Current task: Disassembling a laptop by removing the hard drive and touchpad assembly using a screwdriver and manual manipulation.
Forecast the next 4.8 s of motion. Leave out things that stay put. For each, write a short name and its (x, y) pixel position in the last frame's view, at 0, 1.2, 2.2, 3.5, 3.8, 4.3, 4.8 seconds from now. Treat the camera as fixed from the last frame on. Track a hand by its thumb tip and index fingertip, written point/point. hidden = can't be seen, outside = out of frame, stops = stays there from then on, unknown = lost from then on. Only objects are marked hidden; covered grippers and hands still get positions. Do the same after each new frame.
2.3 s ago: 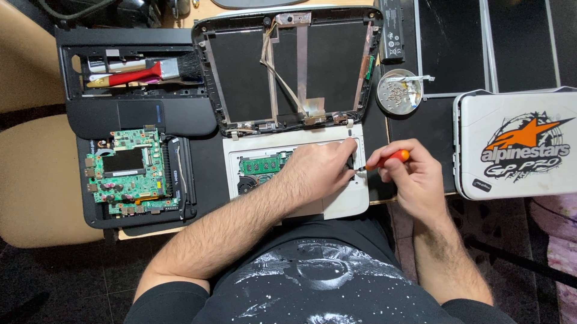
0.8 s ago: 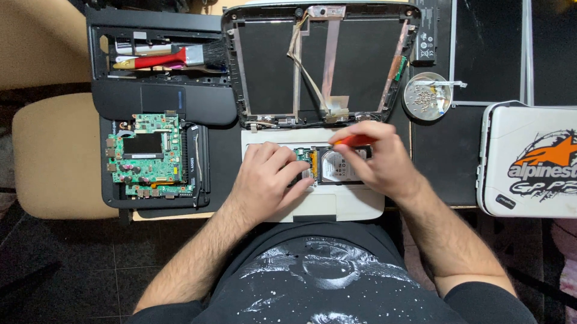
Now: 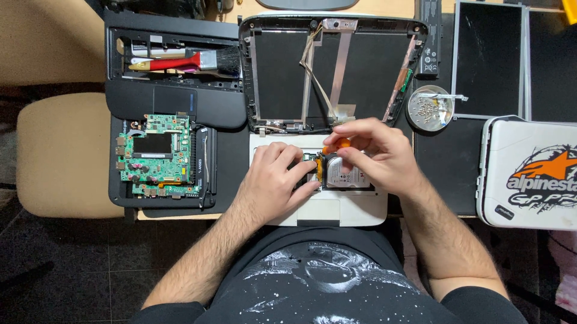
orange-handled screwdriver: (337, 145) (342, 142) (339, 139) (348, 138) (345, 140) (340, 145) (339, 142)
right hand: (336, 152)/(332, 131) (348, 143)/(338, 127) (352, 136)/(326, 129) (367, 133)/(346, 131) (361, 136)/(342, 133) (348, 144)/(346, 134) (352, 141)/(330, 128)

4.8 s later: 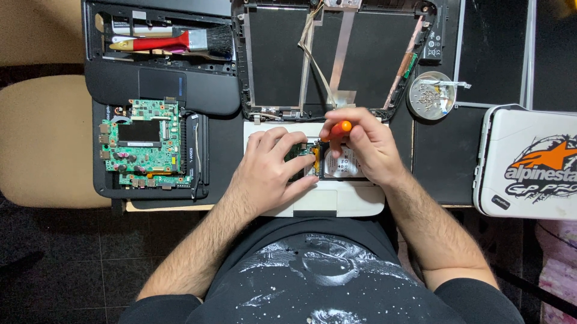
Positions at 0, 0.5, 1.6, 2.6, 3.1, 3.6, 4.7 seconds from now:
orange-handled screwdriver: (338, 131) (348, 129) (389, 161) (392, 146) (396, 153) (393, 161) (406, 153)
laptop hard drive with orange connector: (343, 162) (343, 162) (343, 162) (352, 160) (353, 165) (349, 170) (363, 163)
left hand: (319, 177)/(310, 160) (319, 177)/(310, 160) (324, 179)/(314, 146) (327, 175)/(315, 144) (317, 154)/(315, 139) (316, 149)/(313, 151) (325, 158)/(325, 154)
right hand: (352, 129)/(329, 115) (349, 129)/(349, 114) (376, 159)/(379, 158) (365, 151)/(359, 135) (367, 160)/(362, 142) (366, 166)/(361, 147) (385, 152)/(394, 136)

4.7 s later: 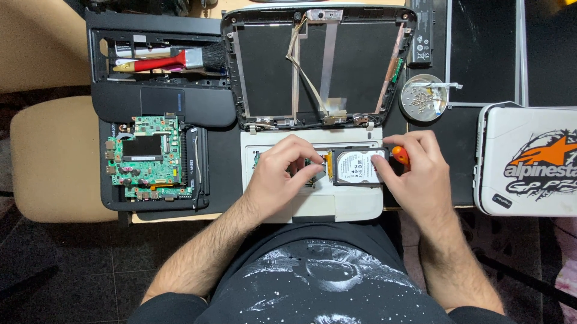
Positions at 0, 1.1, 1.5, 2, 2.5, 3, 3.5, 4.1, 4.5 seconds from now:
orange-handled screwdriver: (400, 156) (443, 109) (363, 176) (376, 181) (445, 158) (448, 156) (455, 151) (374, 155) (340, 149)
laptop hard drive with orange connector: (359, 167) (361, 166) (358, 167) (364, 169) (435, 163) (439, 162) (441, 154) stops
left hand: (320, 164)/(319, 161) (300, 170)/(304, 165) (297, 169)/(301, 165) (292, 168)/(297, 166) (294, 167)/(297, 167) (292, 168)/(289, 174) (293, 167)/(286, 176) (252, 164)/(258, 159) (250, 165)/(252, 150)
right hand: (380, 155)/(388, 139) (440, 105)/(439, 95) (352, 187)/(362, 172) (365, 187)/(374, 172) (423, 170)/(448, 161) (424, 171)/(452, 158) (430, 165)/(454, 151) (366, 157)/(352, 160) (323, 154)/(335, 144)

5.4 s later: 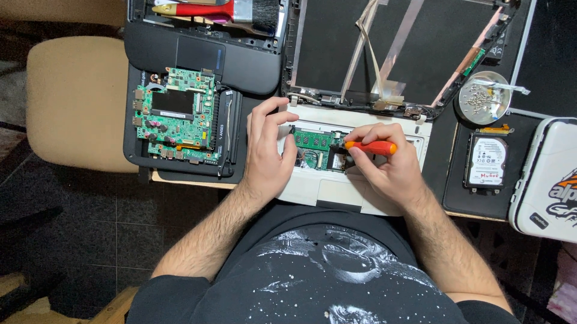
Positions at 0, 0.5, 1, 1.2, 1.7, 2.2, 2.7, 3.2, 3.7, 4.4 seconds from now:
orange-handled screwdriver: (371, 148) (385, 139) (376, 132) (385, 126) (376, 124) (378, 130) (379, 129) (364, 130) (357, 122) (397, 122)
left hand: (287, 137)/(295, 121) (291, 135)/(298, 124) (336, 160)/(330, 141) (338, 166)/(333, 143) (341, 173)/(334, 143) (341, 173)/(335, 142) (342, 173)/(336, 142) (342, 174)/(334, 144) (341, 173)/(334, 144) (342, 177)/(336, 145)
right hand: (350, 148)/(365, 142) (363, 136)/(382, 129) (368, 131)/(362, 127) (364, 125)/(363, 128) (350, 130)/(368, 117) (350, 133)/(366, 123) (351, 133)/(367, 122) (346, 137)/(354, 124) (342, 131)/(345, 118) (370, 128)/(381, 118)

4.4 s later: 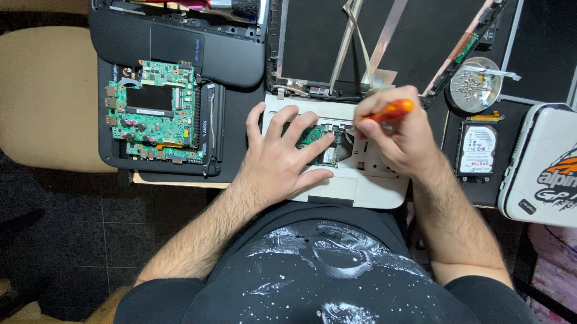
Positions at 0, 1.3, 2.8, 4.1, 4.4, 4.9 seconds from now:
orange-handled screwdriver: (389, 112) (382, 147) (348, 161) (368, 150) (369, 149) (358, 155)
left hand: (335, 172)/(327, 138) (331, 172)/(324, 154) stops
right hand: (362, 120)/(373, 109) (359, 148)/(376, 141) (342, 166)/(346, 150) (348, 153)/(354, 145) (349, 152)/(354, 145) (345, 158)/(358, 145)

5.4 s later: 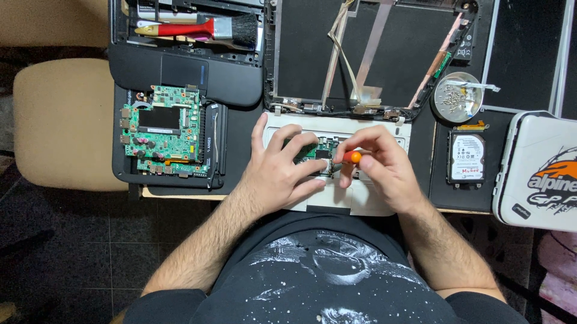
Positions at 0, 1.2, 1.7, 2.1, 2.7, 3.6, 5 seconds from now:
orange-handled screwdriver: (351, 157) (351, 159) (358, 149) (361, 149) (473, 131) (495, 140) (421, 176)
small wireless card with white label: (325, 164) (325, 164) (325, 164) (325, 164) (325, 164) hidden (372, 169)
left hand: (328, 183)/(321, 166) (330, 190)/(320, 174) (330, 192)/(322, 174) (329, 195)/(322, 174) (322, 177)/(320, 173) (326, 165)/(333, 162) (373, 173)/(378, 163)
right hand: (363, 159)/(346, 143) (342, 165)/(348, 150) (365, 148)/(351, 142) (373, 146)/(358, 141) (444, 126)/(481, 111) (481, 129)/(475, 130) (371, 179)/(404, 184)

